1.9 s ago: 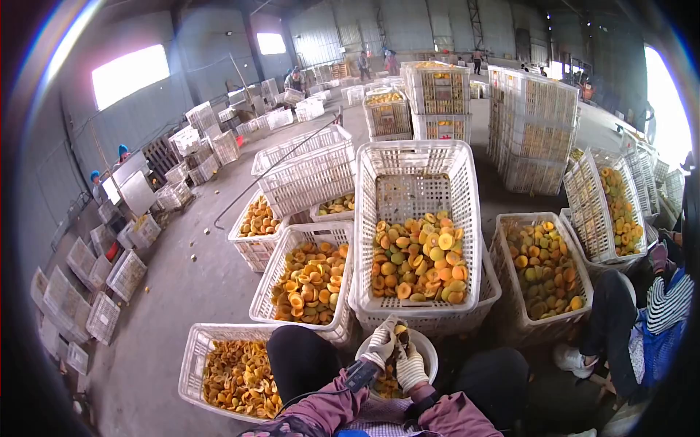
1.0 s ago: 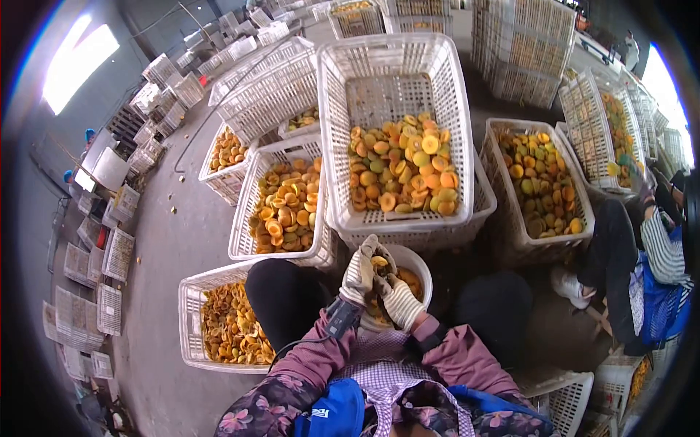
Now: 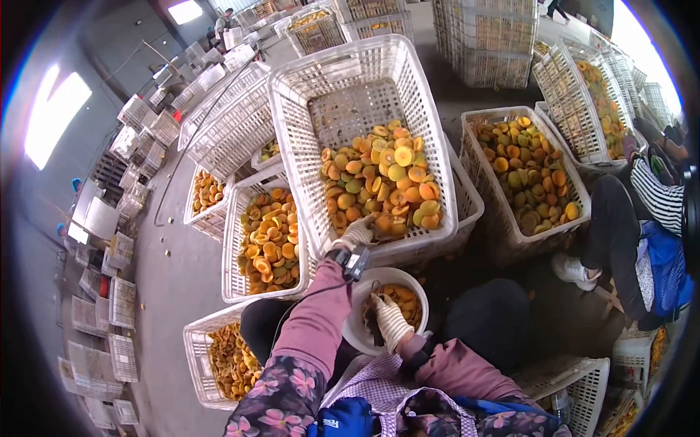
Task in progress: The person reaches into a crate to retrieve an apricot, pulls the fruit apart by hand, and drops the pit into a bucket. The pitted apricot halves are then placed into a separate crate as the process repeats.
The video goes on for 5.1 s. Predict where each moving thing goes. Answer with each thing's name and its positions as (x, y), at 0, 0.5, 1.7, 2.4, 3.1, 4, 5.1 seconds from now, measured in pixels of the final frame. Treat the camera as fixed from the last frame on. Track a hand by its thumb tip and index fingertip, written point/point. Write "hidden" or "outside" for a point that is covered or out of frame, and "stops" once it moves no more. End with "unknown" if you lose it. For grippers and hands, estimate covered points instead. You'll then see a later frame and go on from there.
small metal pitting knife: (375, 290) (381, 293) hidden (375, 309) (374, 305) (376, 295) (370, 296)
orange apricot half: (381, 223) (369, 280) hidden hidden hidden hidden hidden
yellow apricot half: hidden hidden (411, 224) (374, 294) (281, 234) hidden hidden
left hand: (377, 230)/(376, 217) (355, 275)/(373, 268) (415, 232)/(412, 223) (369, 278)/(379, 288) (304, 225)/(321, 213) (367, 265)/(382, 272) (375, 224)/(369, 218)
right hand: (371, 294)/(367, 299) (378, 292)/(383, 282) (392, 284)/(379, 293) (370, 310)/(368, 305) (374, 300)/(367, 320) (376, 295)/(378, 289) (367, 295)/(362, 311)

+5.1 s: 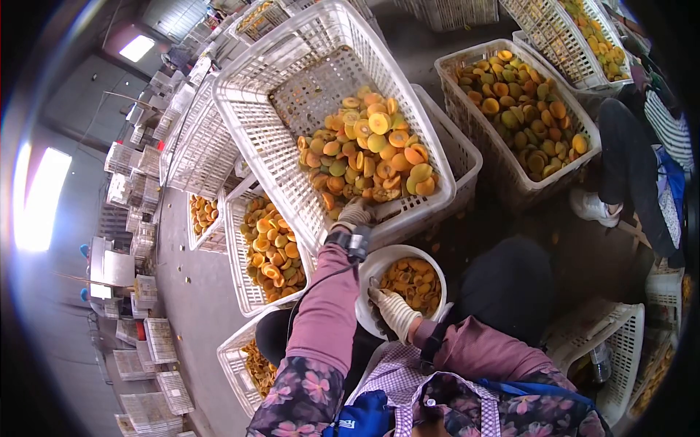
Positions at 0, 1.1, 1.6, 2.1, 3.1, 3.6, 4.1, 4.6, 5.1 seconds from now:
yellow-orange apricot half: hidden hidden hidden hidden hidden (365, 208) (380, 275) (388, 268) (375, 281)
left hand: (368, 204)/(361, 197) (354, 264)/(368, 260) (358, 275)/(370, 265) (362, 266)/(379, 266) (352, 201)/(339, 195) (358, 209)/(353, 194) (381, 281)/(370, 260) (376, 273)/(376, 261) (361, 287)/(363, 273)
right hand: (370, 286)/(370, 304) (381, 284)/(377, 277) (375, 294)/(372, 297) (380, 294)/(379, 289) (373, 291)/(373, 308) (385, 273)/(377, 280) (378, 288)/(375, 279) (391, 285)/(386, 282) (384, 295)/(382, 280)

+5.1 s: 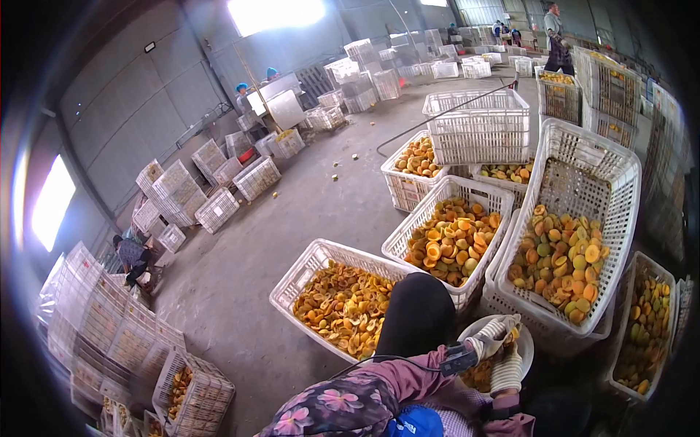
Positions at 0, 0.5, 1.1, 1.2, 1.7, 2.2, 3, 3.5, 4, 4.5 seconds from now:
yellow-orange apricot half: (512, 333) (513, 331) (515, 332) (517, 333) (510, 302) hidden hidden hidden hidden hidden
left hand: (512, 326)/(519, 320) (515, 313)/(522, 323) (518, 318)/(523, 324) (519, 321)/(522, 325) (510, 291)/(516, 298) (530, 287)/(528, 280) (520, 316)/(527, 321) (514, 335)/(525, 318) (514, 343)/(526, 324) (520, 318)/(521, 322)
right hand: (500, 347)/(506, 338) (505, 342)/(515, 337) (506, 343)/(501, 339) (507, 344)/(497, 342) (505, 347)/(491, 364) (513, 335)/(503, 345) (510, 344)/(513, 340) (513, 345)/(519, 342) (504, 343)/(504, 336) (498, 350)/(494, 342)

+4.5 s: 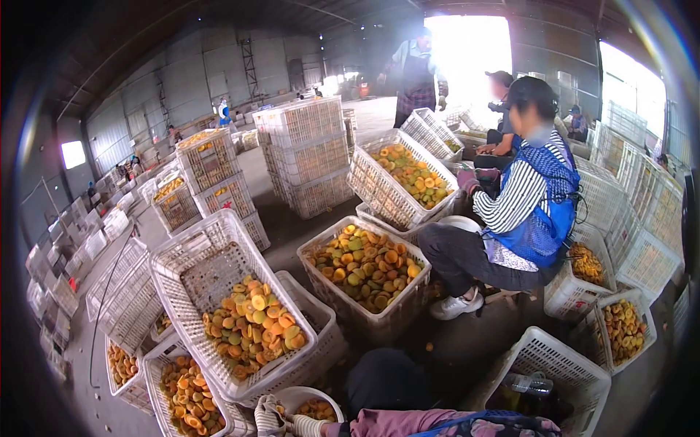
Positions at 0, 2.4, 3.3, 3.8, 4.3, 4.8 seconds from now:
left hand: (266, 395)/(272, 394) (263, 388)/(267, 380) (262, 395)/(264, 387) (269, 394)/(272, 393) (269, 393)/(281, 403) (213, 354)/(223, 346)
right hand: (283, 424)/(275, 424) (284, 405)/(282, 403) (281, 407)/(276, 409) (278, 415)/(274, 418) (280, 432)/outside (281, 421)/(286, 427)

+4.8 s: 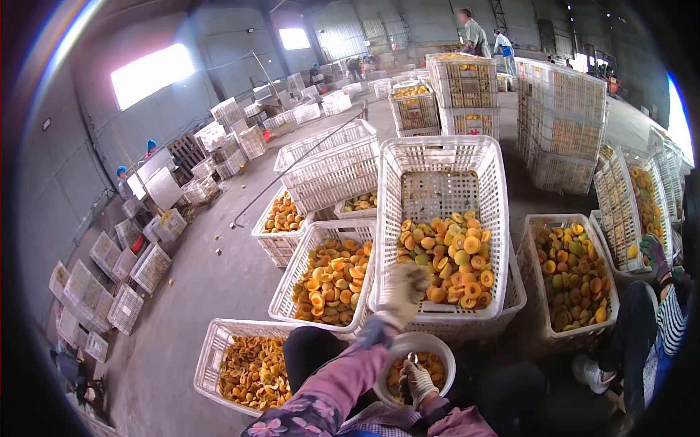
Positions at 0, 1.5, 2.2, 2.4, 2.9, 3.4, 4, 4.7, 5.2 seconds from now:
small metal pitting knife: (411, 362) (423, 356) (410, 359) (413, 354) (413, 354) (427, 352) (417, 362) (409, 366) (403, 359)
orange apricot half: hidden (424, 343) (355, 278) hidden hidden hidden hidden hidden hidden
orange apricot half: hidden hidden hidden hidden hidden (429, 339) (419, 346) (417, 352) hidden
left hand: (406, 270)/(418, 267) (418, 329)/(429, 334) (375, 281)/(391, 274) (418, 297)/(416, 287) (419, 305)/(416, 287) (423, 337)/(431, 328) (419, 326)/(424, 340) (426, 327)/(426, 352) (412, 288)/(409, 282)
right hand: (403, 362)/(400, 369) (420, 355)/(425, 351) (410, 358)/(401, 373) (412, 351)/(404, 364) (413, 355)/(405, 365) (424, 349)/(425, 346) (415, 358)/(420, 359) (405, 360)/(397, 368) (402, 356)/(399, 360)

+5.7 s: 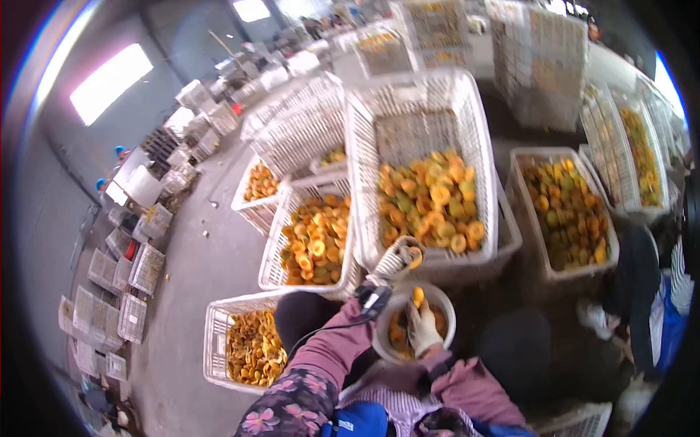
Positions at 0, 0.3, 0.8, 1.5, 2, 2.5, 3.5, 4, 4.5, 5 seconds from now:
small metal pitting knife: (413, 309) (415, 311) (408, 318) (409, 306) (422, 296) (409, 314) (403, 305) (408, 306) (415, 308) (407, 315)
orange apricot half: (412, 257) (410, 292) (412, 302) hidden hidden hidden hidden hidden hidden hidden
orange apricot half: hidden hidden hidden hidden (415, 262) (411, 300) hidden hidden hidden hidden
yellow-orange apricot half: hidden hidden hidden hidden hidden hidden hidden (422, 262) (411, 295) (407, 299)
left hand: (411, 247)/(415, 246) (401, 275)/(418, 284) (415, 282)/(421, 292) (424, 245)/(419, 241) (415, 262)/(422, 255) (398, 276)/(408, 285) (399, 247)/(393, 225) (418, 251)/(423, 249) (408, 291)/(414, 284) (403, 298)/(408, 284)
right hand: (409, 301)/(408, 299) (412, 307)/(411, 304) (405, 313)/(404, 310) (409, 303)/(399, 317) (419, 298)/(410, 300) (408, 309)/(414, 309) (405, 300)/(397, 305) (417, 300)/(413, 297) (411, 310)/(412, 304) (407, 314)/(400, 314)

